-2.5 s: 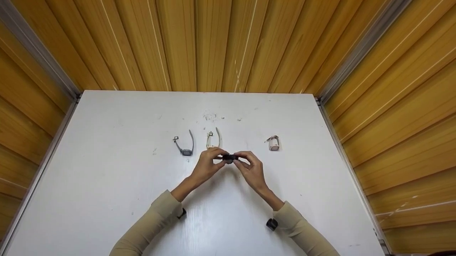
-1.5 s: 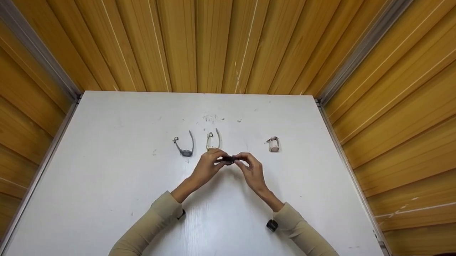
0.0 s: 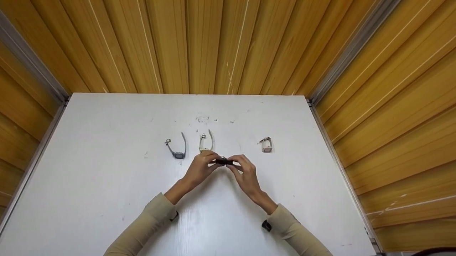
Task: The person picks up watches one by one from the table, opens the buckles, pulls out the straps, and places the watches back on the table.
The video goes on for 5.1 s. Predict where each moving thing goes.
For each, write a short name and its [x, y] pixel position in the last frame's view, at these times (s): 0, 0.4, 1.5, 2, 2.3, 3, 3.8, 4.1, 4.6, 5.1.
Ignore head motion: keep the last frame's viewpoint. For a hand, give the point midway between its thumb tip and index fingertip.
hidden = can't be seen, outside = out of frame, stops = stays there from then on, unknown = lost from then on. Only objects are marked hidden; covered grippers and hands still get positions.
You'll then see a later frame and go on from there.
right hand: [231, 165] [233, 164] [229, 167] [229, 167] [233, 167] [236, 165] [244, 158] [243, 156] [234, 162] [233, 164]

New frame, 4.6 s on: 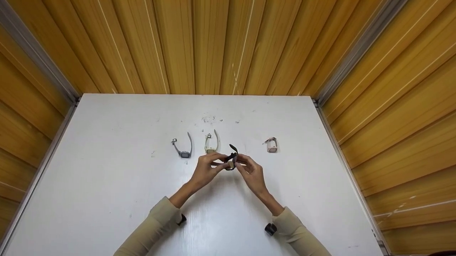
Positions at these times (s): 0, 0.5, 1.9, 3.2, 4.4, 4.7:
black wristwatch: [231, 161] [231, 161] [227, 167] [228, 170] stops
right hand: [239, 161] [238, 163] [236, 165] [235, 167] stops

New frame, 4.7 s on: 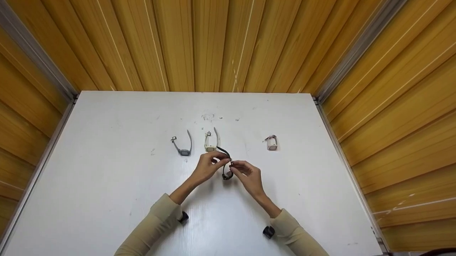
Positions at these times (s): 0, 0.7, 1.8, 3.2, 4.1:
black wristwatch: [227, 169] [227, 169] [229, 166] [240, 150] [241, 149]
left hand: [233, 161] [231, 159] [227, 154] [238, 139] [237, 141]
right hand: [236, 168] [234, 167] [237, 165] [252, 143] [251, 142]

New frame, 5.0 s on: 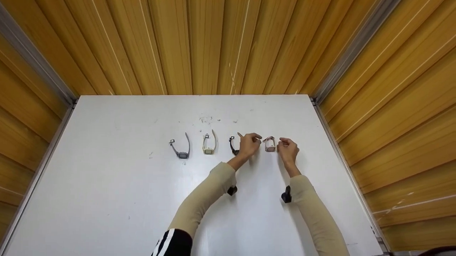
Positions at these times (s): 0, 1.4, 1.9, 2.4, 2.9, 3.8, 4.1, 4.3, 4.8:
pink wristwatch: [270, 146] [257, 144] [232, 152] [227, 161] [223, 164] [226, 162] stops
left hand: [263, 141] [255, 148] [234, 155] [226, 163] [226, 167] [232, 164] stops
right hand: [283, 142] [264, 144] [243, 153] [237, 163] stops

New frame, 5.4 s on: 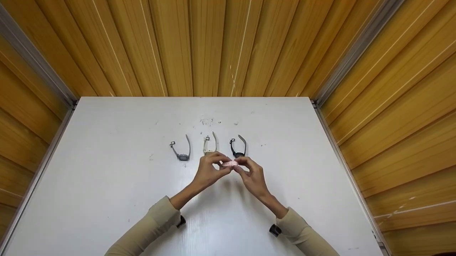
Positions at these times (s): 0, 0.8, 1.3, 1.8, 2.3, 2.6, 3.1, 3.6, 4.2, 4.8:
left hand: [235, 167] [235, 166] [233, 168] [231, 169] [230, 169] [229, 168] [230, 172] [230, 171] [228, 172] [228, 175]

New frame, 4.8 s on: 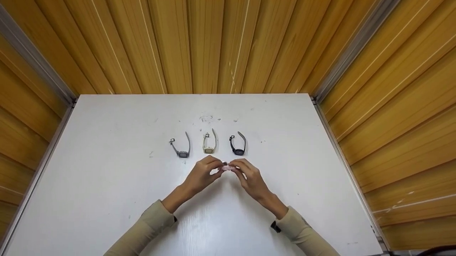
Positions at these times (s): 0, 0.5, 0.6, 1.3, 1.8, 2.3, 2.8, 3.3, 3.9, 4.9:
left hand: [227, 171] [228, 173] [228, 172] [231, 170] [230, 171] [231, 171] [231, 172] [231, 171] [230, 167] [227, 160]
right hand: [234, 170] [235, 170] [235, 170] [235, 171] [237, 168] [239, 166] [246, 162] [248, 157] [237, 165] [242, 162]

